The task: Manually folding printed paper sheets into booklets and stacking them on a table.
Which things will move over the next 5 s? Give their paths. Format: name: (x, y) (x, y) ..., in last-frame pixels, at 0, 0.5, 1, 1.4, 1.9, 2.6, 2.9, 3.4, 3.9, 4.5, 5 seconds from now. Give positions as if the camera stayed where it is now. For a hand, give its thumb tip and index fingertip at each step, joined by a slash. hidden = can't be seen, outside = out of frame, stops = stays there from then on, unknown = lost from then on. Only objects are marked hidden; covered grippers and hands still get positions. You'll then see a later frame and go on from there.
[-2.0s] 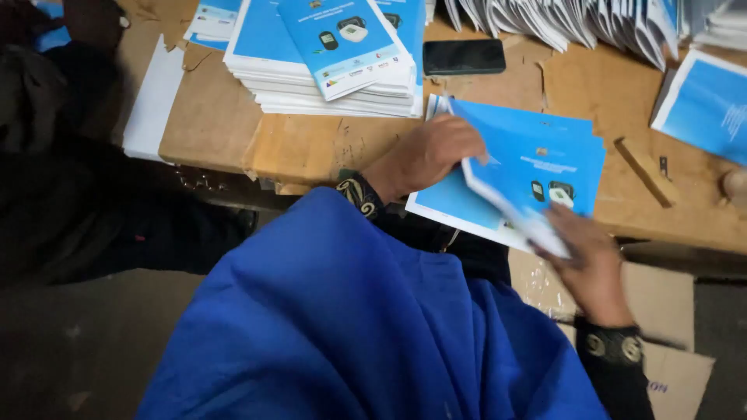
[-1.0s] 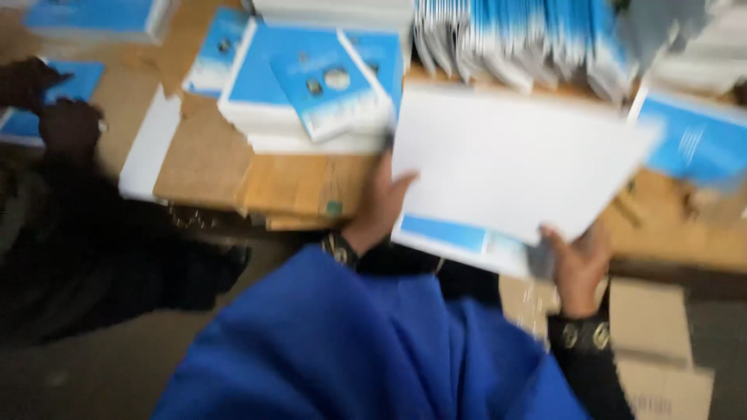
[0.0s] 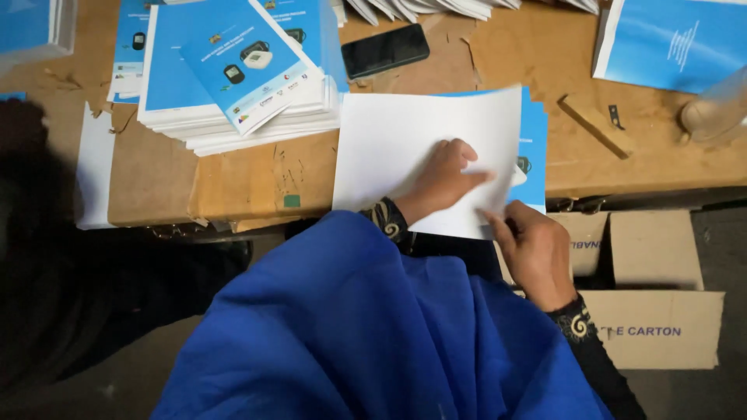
blue and white booklet sheets: (426, 161) (416, 160) (416, 163) (468, 144) (488, 149) (408, 172) (429, 213) (465, 197) (453, 208) (447, 219) (417, 174)
left hand: (489, 176)/(473, 161) (503, 157)/(475, 157) (496, 171)/(471, 153) (347, 113)/(318, 66) (373, 158)/(369, 143) (388, 166)/(387, 135) (352, 143)/(356, 115) (417, 228)/(407, 203) (411, 221)/(400, 214) (368, 185)/(364, 185) (362, 145)/(366, 129)
right hand: (489, 217)/(505, 232) (479, 224)/(497, 239) (499, 156)/(493, 157) (539, 171)/(561, 155) (539, 165)/(574, 144) (462, 209)/(434, 192) (457, 228)/(457, 200) (491, 206)/(492, 190) (469, 210)/(484, 203) (487, 202)/(508, 205) (429, 131)/(448, 99)

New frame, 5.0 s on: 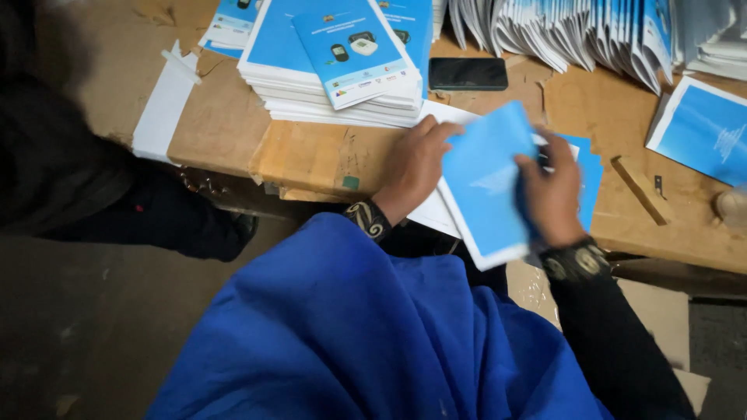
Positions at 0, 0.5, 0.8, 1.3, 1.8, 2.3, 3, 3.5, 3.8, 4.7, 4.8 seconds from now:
blue and white booklet sheets: (493, 184) (474, 171) (477, 171) (470, 177) (466, 165) (470, 166) (477, 182) (659, 42) outside (656, 57) (656, 57)
blue and white booklet sheets: (439, 210) (439, 210) (439, 210) (439, 210) (439, 210) (439, 210) (439, 210) (494, 184) (487, 186) (544, 177) (541, 191)
wooden creasing block: (641, 190) (641, 190) (641, 190) (617, 182) (514, 162) (509, 163) (632, 224) (618, 203) stops
left hand: (450, 145)/(459, 132) (438, 153)/(448, 149) (441, 150)/(448, 153) (469, 190)/(442, 161) (471, 199)/(448, 148) (472, 196)/(447, 146) (472, 200)/(449, 153) (451, 184)/(434, 134) (426, 175)/(404, 141) (433, 161)/(437, 133) (441, 169)/(431, 149)
right hand: (516, 149)/(539, 126) (498, 175)/(494, 148) (521, 216)/(520, 188) (608, 167)/(630, 177) (529, 180)/(498, 161) (517, 166)/(504, 158) (581, 185)/(590, 167) (673, 112)/(675, 142) (656, 52)/(683, 31) (610, 217)/(627, 196) (608, 213)/(634, 199)

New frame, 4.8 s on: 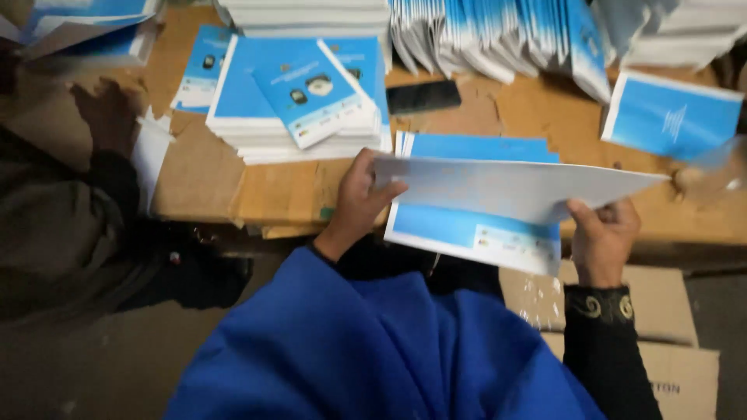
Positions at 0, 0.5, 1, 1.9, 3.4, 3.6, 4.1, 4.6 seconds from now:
blue and white booklet sheets: (502, 189) (441, 177) (433, 209) (469, 233) (432, 194) (429, 192) (432, 190) (434, 201)
left hand: (404, 182)/(392, 165) (443, 207)/(431, 203) (433, 190)/(413, 149) (457, 236)/(458, 217) (393, 169)/(399, 166) (402, 173)/(403, 173) (402, 175)/(406, 172) (438, 198)/(414, 187)
right hand: (572, 200)/(593, 183) (455, 246)/(465, 204) (498, 224)/(469, 207) (506, 232)/(512, 220) (441, 171)/(444, 153) (441, 168)/(443, 150) (487, 214)/(488, 191) (574, 196)/(594, 165)

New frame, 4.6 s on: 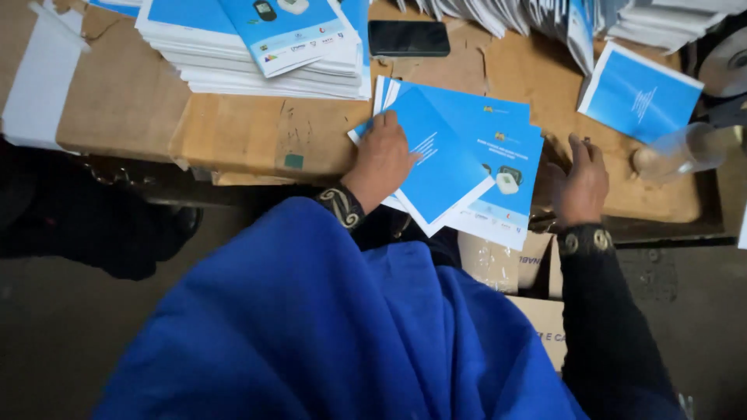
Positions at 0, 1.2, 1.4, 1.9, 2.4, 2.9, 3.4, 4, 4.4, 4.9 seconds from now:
blue and white booklet sheets: (426, 157) (410, 130) (417, 131) (441, 147) (511, 69) outside (625, 10) stops
blue and white booklet sheets: (496, 169) (496, 169) (496, 169) (496, 169) (496, 169) (474, 142) (463, 160) (473, 160) stops
wooden creasing block: (558, 152) (440, 118) (494, 183) (569, 164) (585, 162) stops
left hand: (419, 155)/(395, 141) (426, 170)/(401, 116) (429, 168)/(403, 117) (378, 130)/(373, 128) (411, 100)/(385, 71) (399, 177)/(400, 155) (385, 218)/(410, 176) (394, 210)/(409, 175) (395, 201)/(407, 182) (394, 200)/(406, 180)
right hand: (549, 166)/(573, 137) (449, 120)/(433, 114) (508, 183)/(488, 182) (552, 159)/(560, 147) (532, 128)/(538, 136) (557, 54)/(588, 26) (471, 232)/(478, 197) (487, 243)/(485, 200) (493, 245)/(489, 201) (497, 241)/(489, 202)

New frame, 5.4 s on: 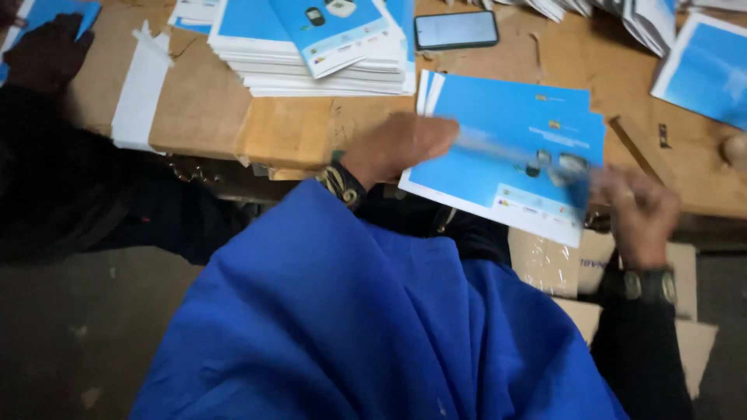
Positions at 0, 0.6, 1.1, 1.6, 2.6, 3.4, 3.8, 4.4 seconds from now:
blue and white booklet sheets: (519, 155) (574, 119) (545, 117) (473, 119) (525, 155) (523, 169) (514, 174) (496, 149)
left hand: (445, 140)/(439, 143) (461, 86)/(459, 59) (448, 132)/(443, 131) (435, 134)/(435, 124) (489, 177)/(493, 144) (492, 175)/(491, 170) (500, 154)/(499, 150) (439, 105)/(443, 100)
right hand: (606, 175)/(600, 181) (683, 130)/(717, 126) (571, 166)/(620, 140) (482, 194)/(468, 154) (549, 177)/(562, 162) (547, 170)/(559, 179) (525, 173)/(533, 174) (515, 121)/(529, 92)

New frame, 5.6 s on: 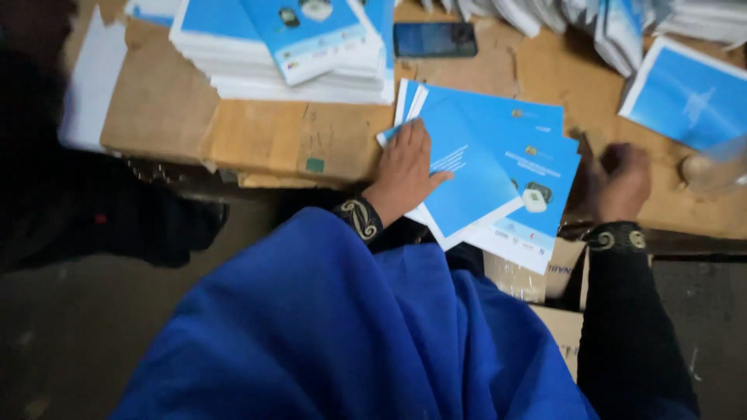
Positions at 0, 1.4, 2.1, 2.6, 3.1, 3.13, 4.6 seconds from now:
blue and white booklet sheets: (453, 173) (457, 172) (486, 150) outside (624, 29) stops
blue and white booklet sheets: (525, 192) (525, 192) (525, 192) (521, 136) (513, 145) (511, 145) (683, 203)
left hand: (452, 176)/(425, 125) (435, 159)/(428, 117) (419, 121)/(411, 115) (438, 192)/(473, 183) (439, 211)/(454, 188) (437, 207)/(453, 184) (542, 168)/(539, 170)
right hand: (587, 145)/(607, 155) (609, 188)/(603, 171) (527, 181)/(529, 147) (618, 28)/outside (521, 237)/(523, 184) (521, 237)/(525, 186) (561, 209)/(568, 217)

